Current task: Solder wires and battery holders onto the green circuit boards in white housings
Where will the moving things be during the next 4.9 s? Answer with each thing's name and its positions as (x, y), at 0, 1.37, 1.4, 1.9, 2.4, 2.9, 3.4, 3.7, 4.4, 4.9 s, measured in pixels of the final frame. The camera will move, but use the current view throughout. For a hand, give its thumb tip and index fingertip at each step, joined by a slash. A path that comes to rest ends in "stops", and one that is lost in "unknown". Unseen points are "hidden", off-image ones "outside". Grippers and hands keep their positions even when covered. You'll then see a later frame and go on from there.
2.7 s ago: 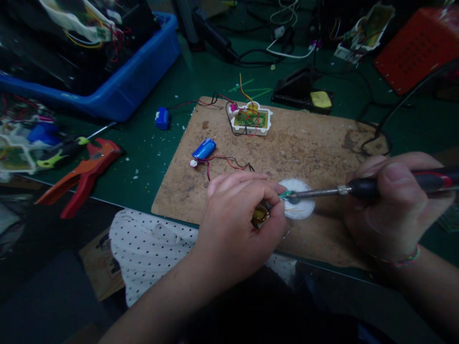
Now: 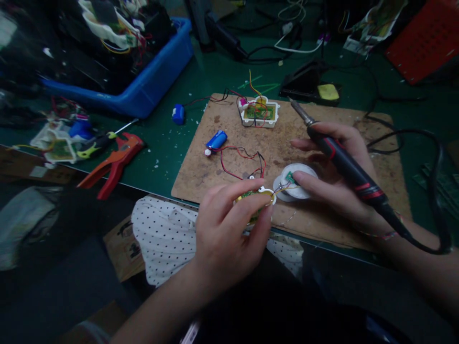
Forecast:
black and red soldering iron: (341, 160) (322, 160) (322, 160) (328, 160) (330, 162) (326, 161) (330, 159) (331, 157) (335, 160) (336, 161)
white housing with green circuit board: (255, 204) (263, 199) (264, 199) (255, 207) (251, 200) (250, 201) (240, 193) (264, 190) stops
left hand: (266, 205)/(270, 199) (263, 203)/(263, 202) (263, 203)/(263, 201) (259, 204)/(264, 194) (260, 221)/(266, 220) (267, 239)/(277, 243) (274, 247)/(289, 204) (285, 198)/(288, 187) (280, 186)/(282, 188) (271, 194)/(274, 194)
right hand: (294, 182)/(315, 127) (288, 187)/(306, 136) (289, 187)/(306, 136) (291, 184)/(309, 135) (291, 182)/(311, 137) (291, 184)/(309, 136) stops

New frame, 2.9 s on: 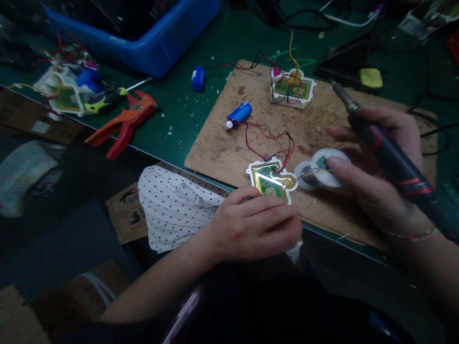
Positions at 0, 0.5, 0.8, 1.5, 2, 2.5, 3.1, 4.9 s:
black and red soldering iron: (380, 145) (384, 145) (384, 143) (388, 147) (388, 149) (389, 149) (393, 149) hidden
white solder wire spool: (328, 168) (330, 167) (332, 167) (335, 166) (336, 166) (337, 166) stops
white housing with green circuit board: (271, 183) (273, 168) (293, 171) stops
left hand: (286, 223)/(296, 228) (316, 227)/(332, 186) (316, 183)/(323, 171) (314, 168)/(317, 171) (300, 177)/(304, 176) (313, 172)/(315, 175) (318, 169)/(323, 172) (316, 163)/(325, 169)

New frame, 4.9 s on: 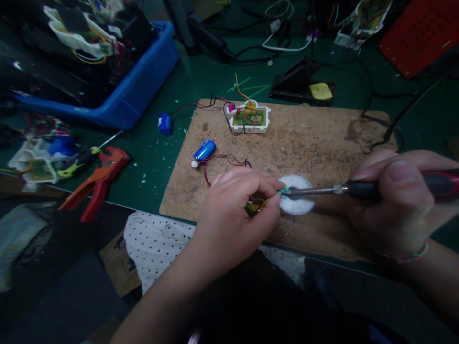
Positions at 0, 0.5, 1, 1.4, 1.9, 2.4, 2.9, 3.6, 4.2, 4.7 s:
black and red soldering iron: hidden hidden (386, 166) (338, 177) (337, 178) (335, 177) (336, 177) (336, 178) (380, 158) (396, 180)
left hand: (274, 196)/(280, 204) (275, 198)/(279, 204) (275, 197)/(279, 204) (277, 200)/(281, 204) (266, 227)/(279, 221) (273, 219)/(280, 216) (281, 227)/(280, 227) (273, 201)/(275, 206) (271, 199)/(270, 205) (270, 200)/(269, 208)

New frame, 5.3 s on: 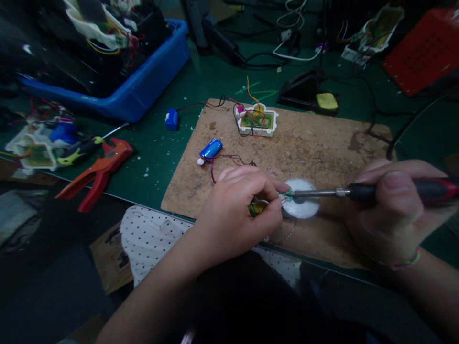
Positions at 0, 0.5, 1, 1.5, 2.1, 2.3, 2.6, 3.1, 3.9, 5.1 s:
black and red soldering iron: (374, 192) (386, 192) (399, 183) (415, 170) (427, 37) (368, 55) (357, 59) stops
small green circuit board with wires: (289, 195) (290, 195) (290, 195) (291, 194) (291, 195) (292, 196) (298, 198) (286, 188) (271, 181) (272, 160)
black heat-shrink sleeve: hidden hidden hidden hidden hidden hidden hidden hidden outside (299, 142)
left hand: (276, 201)/(275, 208) (276, 201)/(277, 208) (277, 202)/(277, 209) (276, 202)/(277, 209) (276, 204)/(278, 210) (276, 203)/(279, 209) (281, 204)/(282, 210) (274, 206)/(271, 197) (263, 199)/(259, 193) (254, 171)/(256, 177)
right hand: (388, 175)/(360, 188) (410, 174)/(371, 184) (435, 164)/(387, 178) outside/(396, 165) (422, 13)/(391, 59) (347, 42)/(345, 56) (346, 95)/(346, 97) outside outside (306, 142)/(276, 135)

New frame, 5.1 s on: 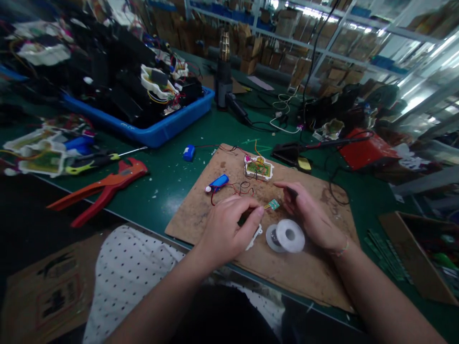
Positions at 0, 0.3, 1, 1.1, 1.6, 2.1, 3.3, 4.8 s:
white housing with green circuit board: (251, 231) (251, 231) (251, 231) (251, 231) (251, 231) (251, 231) hidden (259, 226)
small green circuit board with wires: (274, 204) (273, 205) (276, 204) (279, 207) (286, 212) (289, 215) hidden (288, 198)
black heat-shrink sleeve: (291, 194) (292, 196) (295, 199) (295, 203) (300, 208) (301, 210) (288, 211) (278, 211)
left hand: (261, 211)/(260, 215) (261, 210)/(262, 214) (267, 210)/(269, 213) (269, 212)/(270, 216) (278, 216)/(277, 221) (283, 220)/(280, 226) (282, 218)/(278, 221) (275, 222)/(273, 198)

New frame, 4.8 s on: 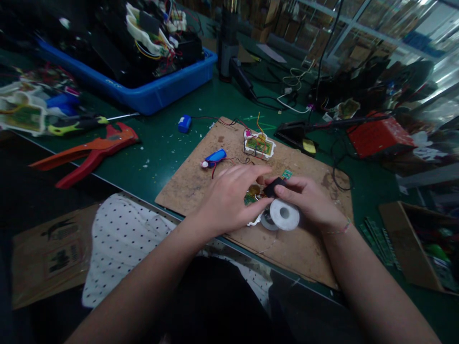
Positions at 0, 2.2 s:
white housing with green circuit board: (253, 201) (330, 143)
blue cylindrical battery with wires: (216, 158) (306, 181)
right hand: (274, 190)/(267, 189) (414, 59)/(355, 100)

